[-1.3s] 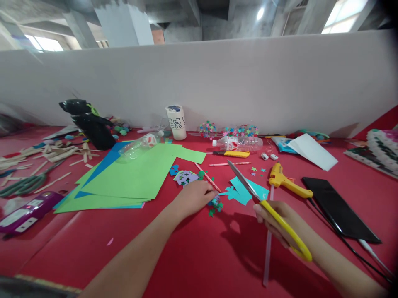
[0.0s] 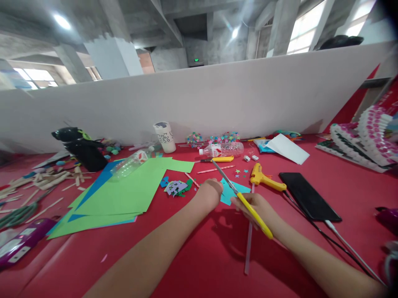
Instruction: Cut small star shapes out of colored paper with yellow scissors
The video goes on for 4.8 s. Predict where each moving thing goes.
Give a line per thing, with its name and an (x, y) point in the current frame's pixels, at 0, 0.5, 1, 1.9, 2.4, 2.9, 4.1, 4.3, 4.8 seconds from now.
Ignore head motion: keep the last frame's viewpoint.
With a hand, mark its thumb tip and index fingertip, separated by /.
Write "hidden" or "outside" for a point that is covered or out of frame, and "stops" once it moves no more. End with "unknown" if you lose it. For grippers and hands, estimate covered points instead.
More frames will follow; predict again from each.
yellow-handled scissors: (242, 199) (245, 196) (244, 194) (247, 191) (247, 199) (240, 212) (238, 216) stops
small turquoise paper piece: (226, 199) (226, 199) (226, 199) (226, 196) (227, 210) (199, 180) stops
left hand: (218, 198)/(218, 195) (215, 195)/(218, 193) (187, 184)/(186, 185) (220, 202)/(220, 206) (229, 211)/(230, 213) (199, 183)/(199, 186) stops
right hand: (230, 200)/(240, 212) (233, 195)/(243, 207) (232, 195)/(242, 208) (234, 196)/(246, 206) (236, 210)/(243, 215) (228, 220)/(237, 224) (228, 225)/(237, 233) (227, 223)/(238, 232) (227, 218)/(241, 232)

